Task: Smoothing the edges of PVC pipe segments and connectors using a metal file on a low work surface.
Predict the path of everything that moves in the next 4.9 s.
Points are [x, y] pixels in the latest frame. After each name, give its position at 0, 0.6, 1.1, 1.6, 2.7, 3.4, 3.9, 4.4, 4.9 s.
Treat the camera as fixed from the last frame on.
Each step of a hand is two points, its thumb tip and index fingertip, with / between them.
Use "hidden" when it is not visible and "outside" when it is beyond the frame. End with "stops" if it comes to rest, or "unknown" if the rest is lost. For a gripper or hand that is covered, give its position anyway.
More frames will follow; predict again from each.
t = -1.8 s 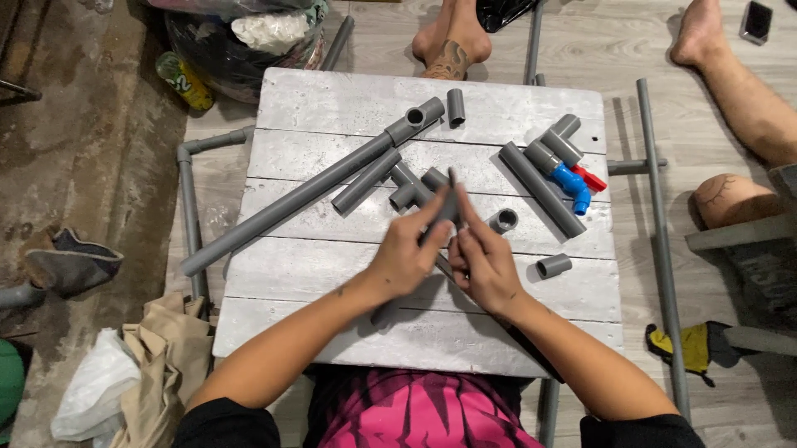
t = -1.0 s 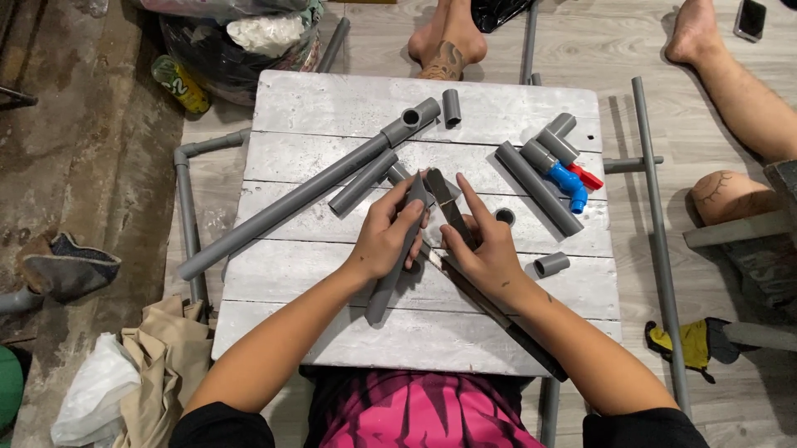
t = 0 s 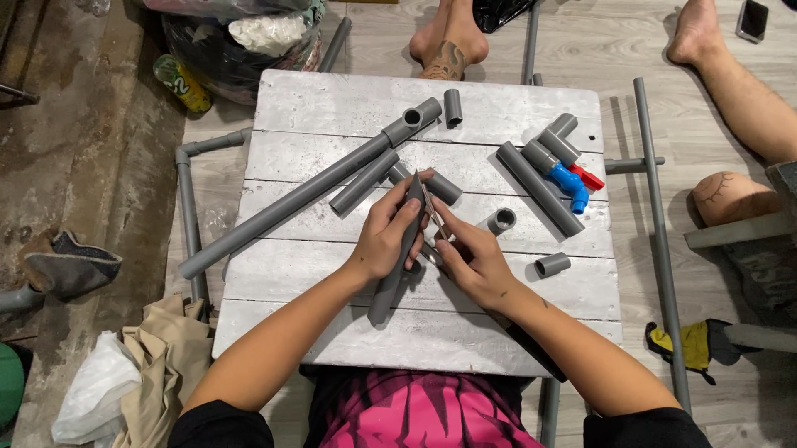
gray PVC pipe with angled cut end: [401, 249] [416, 245] [399, 248] [405, 252] [377, 231] [400, 249] [404, 250] [401, 249] [418, 255]
dark flat file with rounded ends: [443, 231] [451, 230] [448, 239] [472, 211] [455, 213] [441, 223] [435, 227] [441, 226] [449, 219]
left hand: [412, 197]/[432, 174] [437, 219]/[445, 181] [409, 197]/[421, 164] [424, 206]/[437, 177] [405, 184]/[397, 144] [415, 193]/[431, 167] [418, 191]/[425, 160] [423, 203]/[428, 172] [442, 221]/[449, 184]
right hand: [443, 240]/[432, 199] [456, 239]/[444, 193] [453, 242]/[438, 198] [477, 203]/[470, 175] [488, 201]/[466, 188] [447, 229]/[431, 187] [442, 236]/[428, 192] [449, 234]/[433, 188] [449, 229]/[443, 179]

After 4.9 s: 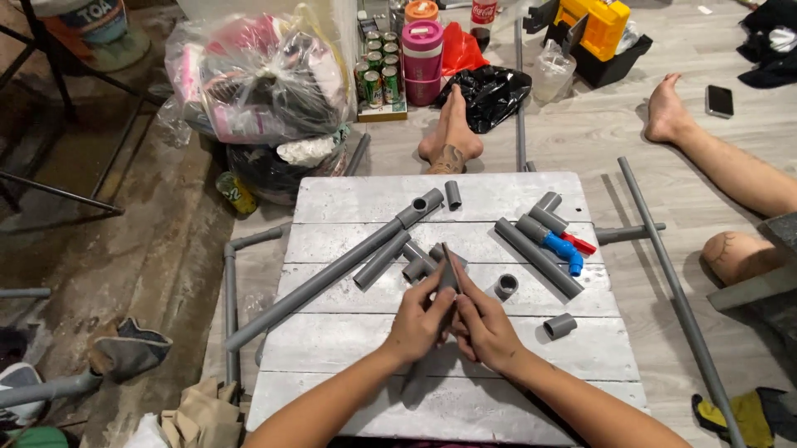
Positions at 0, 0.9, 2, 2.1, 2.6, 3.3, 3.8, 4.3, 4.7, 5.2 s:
gray PVC pipe with angled cut end: [433, 326] [435, 323] [426, 332] [424, 333] [421, 327] [420, 332] [415, 338] [419, 336] [413, 345] [421, 325]
dark flat file with rounded ends: [458, 291] [467, 288] [466, 298] [461, 299] [452, 302] [463, 298] [463, 296] [494, 278] [488, 278] [471, 285]
left hand: [451, 294]/[456, 261] [457, 295]/[466, 265] [434, 276]/[455, 249] [433, 274]/[455, 246] [427, 273]/[442, 242] [438, 281]/[452, 247] [438, 287]/[449, 251] [426, 296]/[459, 275] [426, 292]/[461, 307] [396, 263]/[421, 251]
right hand: [458, 300]/[449, 257] [476, 295]/[460, 255] [469, 302]/[455, 264] [463, 308]/[448, 269] [457, 316]/[444, 273] [458, 310]/[447, 274] [462, 301]/[443, 276] [493, 284]/[485, 245] [488, 289]/[481, 253] [463, 298]/[457, 268]

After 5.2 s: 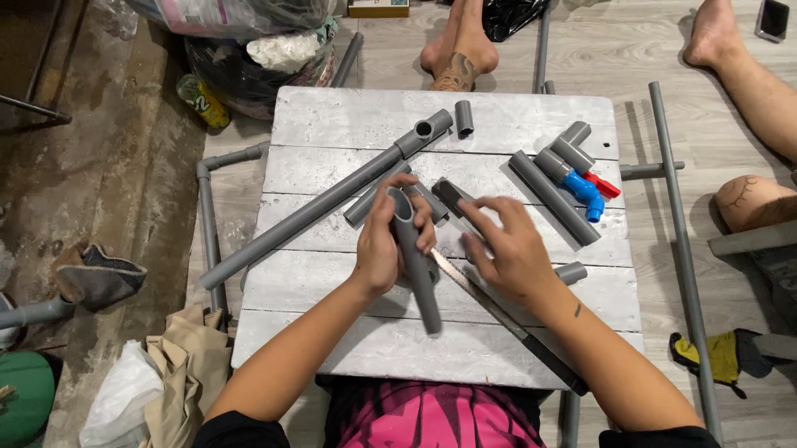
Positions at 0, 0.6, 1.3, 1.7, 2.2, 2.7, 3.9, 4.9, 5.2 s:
gray PVC pipe with angled cut end: [415, 261] [436, 211] [431, 229] [469, 192] [615, 150] [620, 151] [447, 235] [474, 215] [467, 217]
left hand: [388, 193]/[418, 179] [356, 180]/[358, 141] [370, 201]/[371, 196] [376, 198]/[374, 184] [401, 208]/[395, 200] [400, 220]/[408, 209] [435, 233]/[404, 165] [420, 220]/[414, 181] [426, 223]/[421, 172]
right hand: [461, 233]/[457, 200] [452, 240]/[442, 209] [459, 266]/[445, 247] [485, 219]/[467, 207] [636, 157]/[606, 123] [628, 148]/[629, 119] [448, 242]/[433, 241] [492, 203]/[462, 226] [480, 211]/[456, 234]

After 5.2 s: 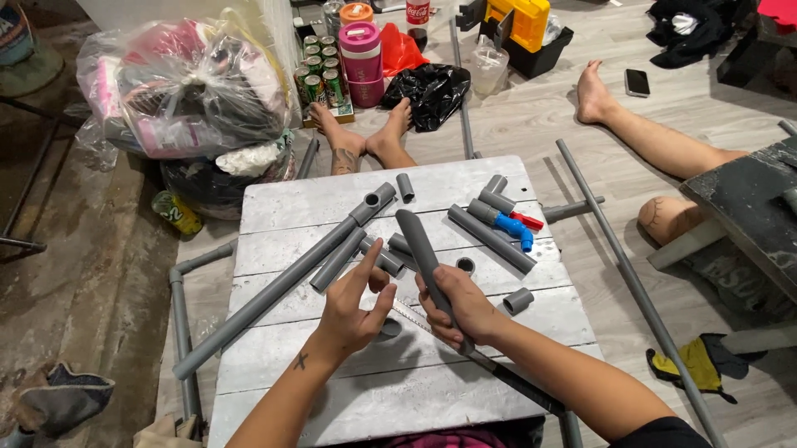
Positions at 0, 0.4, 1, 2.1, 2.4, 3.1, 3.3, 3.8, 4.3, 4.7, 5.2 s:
gray PVC pipe with angled cut end: [430, 274] [414, 277] [419, 275] [340, 288] [341, 291] [351, 300] [364, 308] [372, 324] [375, 330] stops
dark flat file with rounded ends: [411, 263] [411, 263] [411, 263] [411, 263] [431, 274] [432, 251] [427, 251] [421, 272] [422, 266] [408, 279] [412, 271]
left hand: [392, 283]/[380, 240] [388, 281]/[374, 231] [380, 278]/[373, 231] [328, 250]/[325, 208] [327, 249]/[322, 207] [346, 260]/[359, 224] [364, 266]/[382, 237] [380, 277]/[406, 268] [379, 270]/[407, 256] [370, 254]/[393, 296] [376, 260]/[405, 291]
right hand: [440, 267]/[424, 290] [418, 287]/[416, 305] [413, 284]/[419, 284] [426, 283]/[435, 269] [427, 273]/[438, 263] [435, 253]/[439, 247] [437, 263]/[427, 243] [431, 281]/[408, 266] [433, 274]/[409, 263] [428, 288]/[404, 278] [432, 280]/[409, 267]

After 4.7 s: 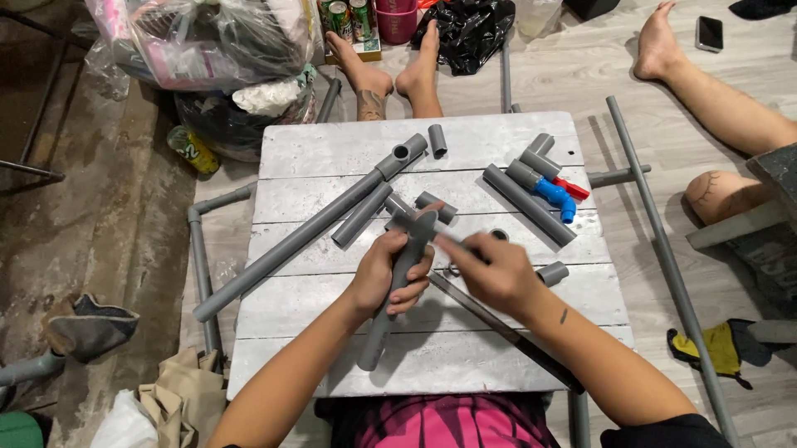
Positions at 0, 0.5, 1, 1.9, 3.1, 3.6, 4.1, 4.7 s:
gray PVC pipe with angled cut end: [396, 290] [400, 291] [403, 287] [408, 289] [404, 289] [398, 287] [389, 273] [392, 272]
dark flat file with rounded ends: [443, 240] [448, 232] [426, 250] [441, 242] [443, 247] [450, 241] [441, 239] [469, 217]
left hand: [400, 210]/[421, 256] [406, 217]/[434, 252] [408, 235]/[442, 212] [431, 251]/[442, 274] [428, 256]/[445, 271] [427, 261]/[438, 268] [413, 259]/[438, 216] [417, 253]/[430, 211]
right hand: [458, 251]/[434, 239] [464, 243]/[440, 228] [449, 257]/[416, 246] [458, 254]/[429, 237] [463, 259]/[429, 239] [462, 260]/[430, 233] [456, 265]/[432, 234] [486, 237]/[455, 203]

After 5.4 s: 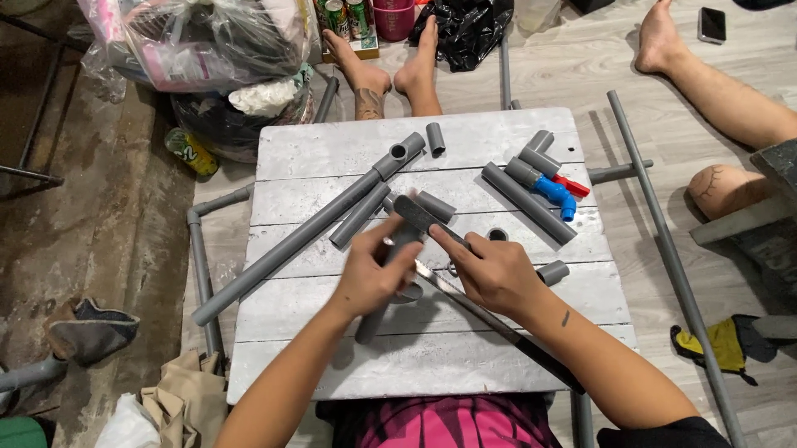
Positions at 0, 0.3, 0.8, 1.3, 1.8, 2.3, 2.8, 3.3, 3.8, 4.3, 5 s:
gray PVC pipe with angled cut end: [390, 274] [395, 276] [402, 279] [410, 272] [407, 270] [398, 264] [403, 272] [418, 272] [410, 269] [402, 255] [391, 252]
dark flat file with rounded ends: [440, 231] [444, 230] [444, 231] [439, 237] [445, 233] [440, 234] [444, 230] [446, 224] [441, 224] [442, 234] [447, 210]
left hand: [419, 243]/[428, 224] [422, 250]/[429, 224] [415, 242]/[427, 202] [426, 242]/[424, 198] [430, 243]/[423, 197] [427, 238]/[417, 190] [439, 248]/[434, 203] [443, 257]/[441, 213] [438, 249]/[437, 208] [425, 236]/[426, 193] [424, 240]/[425, 194]
right hand: [459, 249]/[426, 223] [462, 247]/[429, 219] [461, 257]/[443, 216] [459, 263]/[436, 220] [464, 255]/[445, 214] [459, 257]/[439, 215] [459, 255]/[443, 212] [463, 251]/[445, 209] [462, 249]/[442, 212] [457, 251]/[436, 219] [467, 230]/[445, 201]

